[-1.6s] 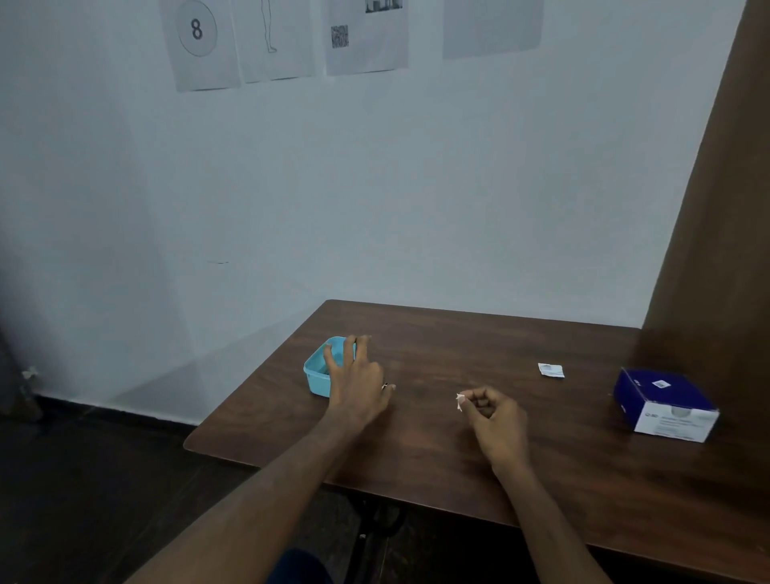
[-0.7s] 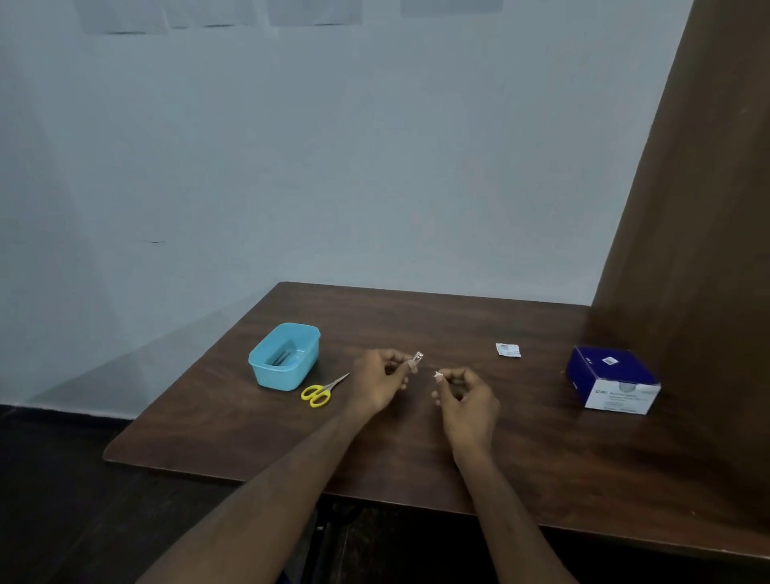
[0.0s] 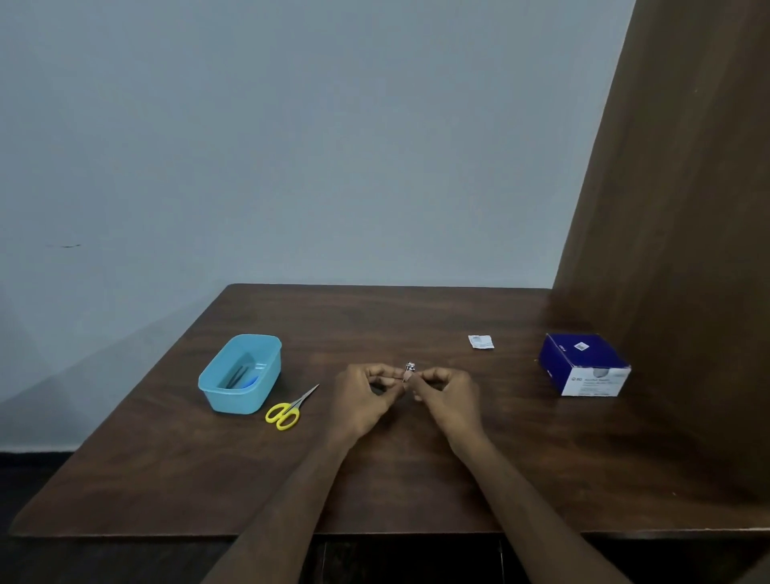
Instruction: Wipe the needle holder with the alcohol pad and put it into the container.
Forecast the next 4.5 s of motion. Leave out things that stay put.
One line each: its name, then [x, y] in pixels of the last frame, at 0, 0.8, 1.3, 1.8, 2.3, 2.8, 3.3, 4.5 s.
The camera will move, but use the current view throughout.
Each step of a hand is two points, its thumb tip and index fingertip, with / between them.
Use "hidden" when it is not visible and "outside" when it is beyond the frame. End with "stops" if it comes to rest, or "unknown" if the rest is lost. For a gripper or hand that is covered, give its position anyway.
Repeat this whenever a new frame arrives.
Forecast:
white alcohol pad: [411, 374] [410, 375] [408, 375] [418, 372] [415, 377] [418, 374] [411, 385] [431, 371]
right hand: [408, 374]/[408, 384] [420, 374]/[416, 370] [412, 380]/[413, 381] [419, 374]/[426, 362] [410, 381]/[429, 357] [420, 373]/[432, 358] [408, 384]/[430, 356] [431, 368]/[431, 361]

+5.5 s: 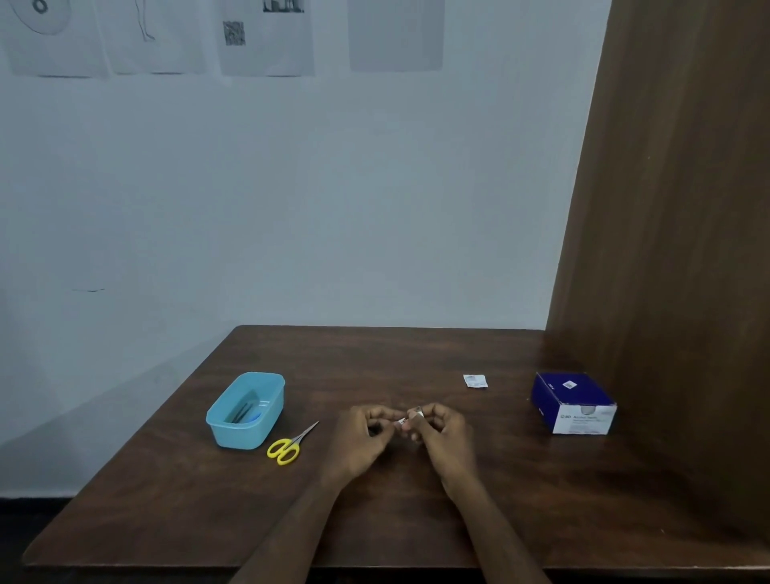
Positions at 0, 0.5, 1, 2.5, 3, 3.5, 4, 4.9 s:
white alcohol pad: [417, 414] [418, 414] [420, 405] [410, 418] [414, 411] [411, 418] [418, 409] [402, 416]
left hand: [390, 426]/[405, 420] [396, 423]/[404, 413] [391, 427]/[397, 424] [406, 431]/[401, 409] [407, 430]/[401, 408] [408, 423]/[399, 403] [395, 424]/[399, 414] [392, 420]/[393, 414]
right hand: [413, 416]/[409, 426] [415, 417]/[409, 423] [421, 403]/[415, 406] [410, 417]/[408, 417] [413, 410]/[411, 418] [408, 419]/[409, 412] [418, 405]/[416, 414] [398, 415]/[408, 433]

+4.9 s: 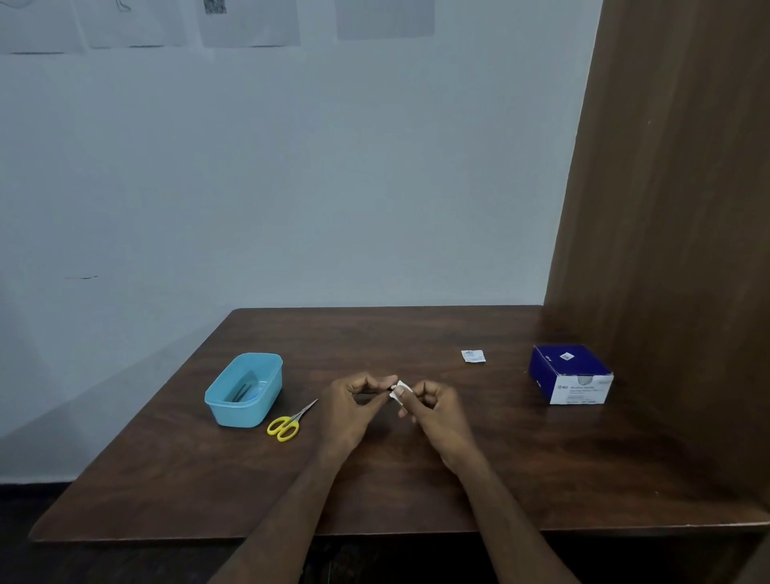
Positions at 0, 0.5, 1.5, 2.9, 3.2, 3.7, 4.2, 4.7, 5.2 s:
white alcohol pad: [399, 390] [398, 390] [402, 389] [400, 397] [399, 400] [394, 405] [392, 401] [405, 384] [405, 388]
right hand: [395, 390]/[406, 406] [400, 387]/[406, 407] [401, 388]/[408, 400] [400, 395]/[401, 392] [400, 395]/[402, 394] [395, 399]/[399, 401] [395, 399]/[398, 398] [404, 390]/[406, 384] [403, 389]/[408, 391]

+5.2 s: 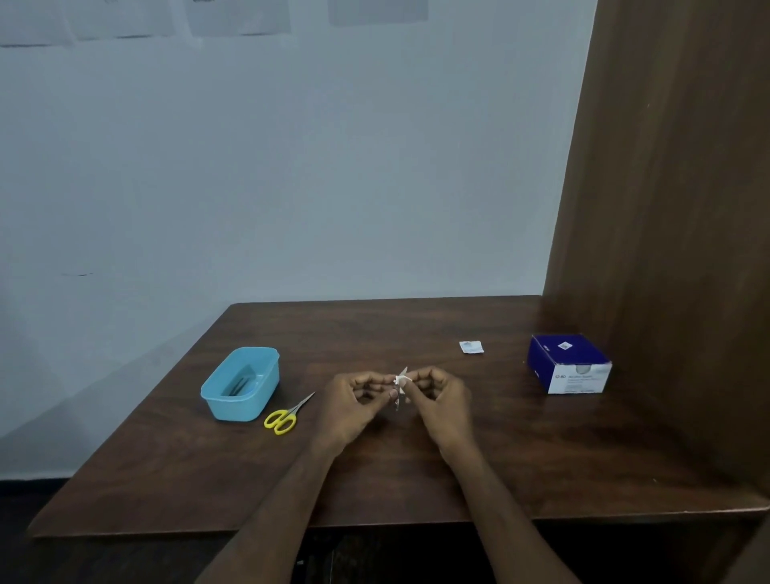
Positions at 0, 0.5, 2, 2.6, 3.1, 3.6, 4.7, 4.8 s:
white alcohol pad: [402, 380] [401, 385] [410, 373] [396, 400] [400, 385] [407, 379] [403, 383] [407, 377]
right hand: [400, 382]/[405, 384] [401, 385]/[403, 388] [413, 374]/[416, 376] [396, 398]/[406, 380] [397, 387]/[408, 371] [410, 378]/[410, 374] [402, 382]/[400, 381] [407, 377]/[404, 375]

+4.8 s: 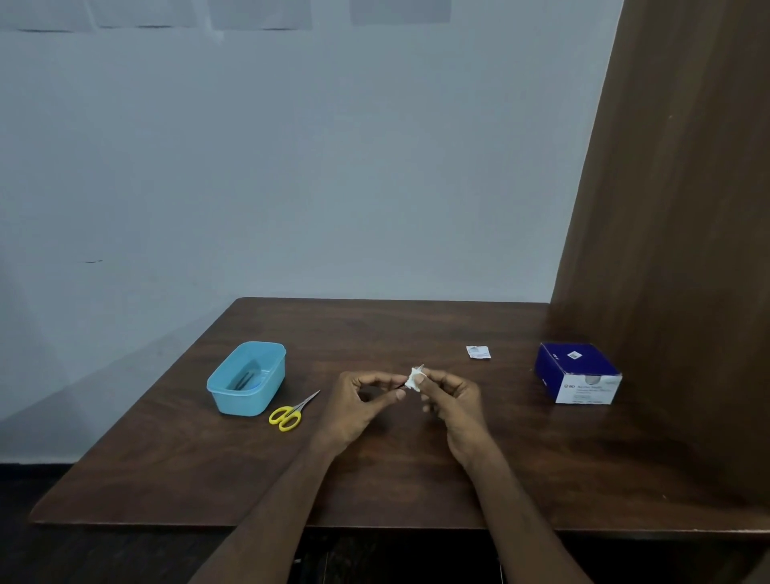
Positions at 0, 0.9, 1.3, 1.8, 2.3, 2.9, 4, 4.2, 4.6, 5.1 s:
small metal nail clipper: [404, 385] [393, 372] [398, 382] [394, 377] [391, 377] [405, 381] [392, 386] [397, 394] [397, 386] [399, 383]
white alcohol pad: [415, 379] [428, 370] [414, 379] [396, 398] [400, 395] [417, 377] [395, 393] [395, 386] [409, 390] [423, 377]
left hand: [403, 392]/[404, 378] [393, 379]/[394, 376] [399, 383]/[403, 378] [394, 383]/[395, 375] [386, 376]/[389, 374] [399, 393]/[400, 384] [388, 384]/[385, 381] [395, 387]/[387, 389] [393, 385]/[391, 381] [392, 376]/[391, 389]
right hand: [414, 379]/[412, 377] [431, 370]/[433, 373] [418, 375]/[420, 373] [397, 393]/[400, 395] [401, 388]/[405, 393] [421, 372]/[417, 381] [397, 397]/[398, 393] [400, 394]/[399, 388] [404, 395]/[403, 390] [433, 376]/[437, 369]

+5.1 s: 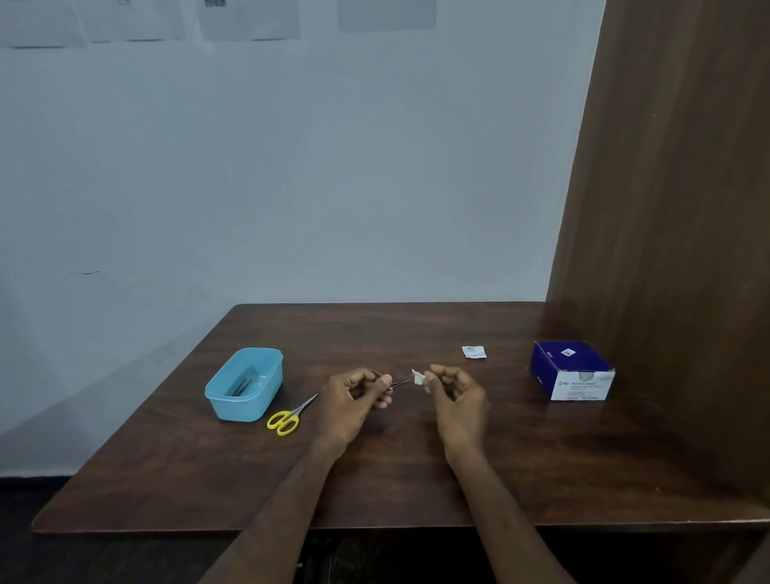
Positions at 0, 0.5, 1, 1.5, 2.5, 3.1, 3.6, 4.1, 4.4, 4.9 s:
small metal nail clipper: [395, 384] [393, 387] [395, 387] [395, 385] [397, 381] [391, 383] [393, 380] [394, 378] [389, 386] [378, 380]
white alcohol pad: [419, 378] [403, 383] [400, 387] [404, 381] [403, 387] [404, 399] [404, 409] [404, 405] [397, 410] [404, 390]
left hand: [387, 378]/[387, 391] [387, 379]/[391, 392] [388, 378]/[391, 391] [387, 381]/[391, 386] [385, 381]/[389, 377] [381, 378]/[382, 380] [383, 383]/[382, 387] [381, 377]/[381, 374] [391, 382]/[386, 377] [384, 380]/[377, 368]
right hand: [428, 377]/[432, 369] [408, 385]/[407, 375] [405, 390]/[399, 385] [411, 386]/[406, 382] [401, 388]/[401, 388] [402, 384]/[411, 393] [404, 394]/[405, 405] [403, 391]/[403, 398] [393, 402]/[393, 398] [411, 399]/[404, 376]

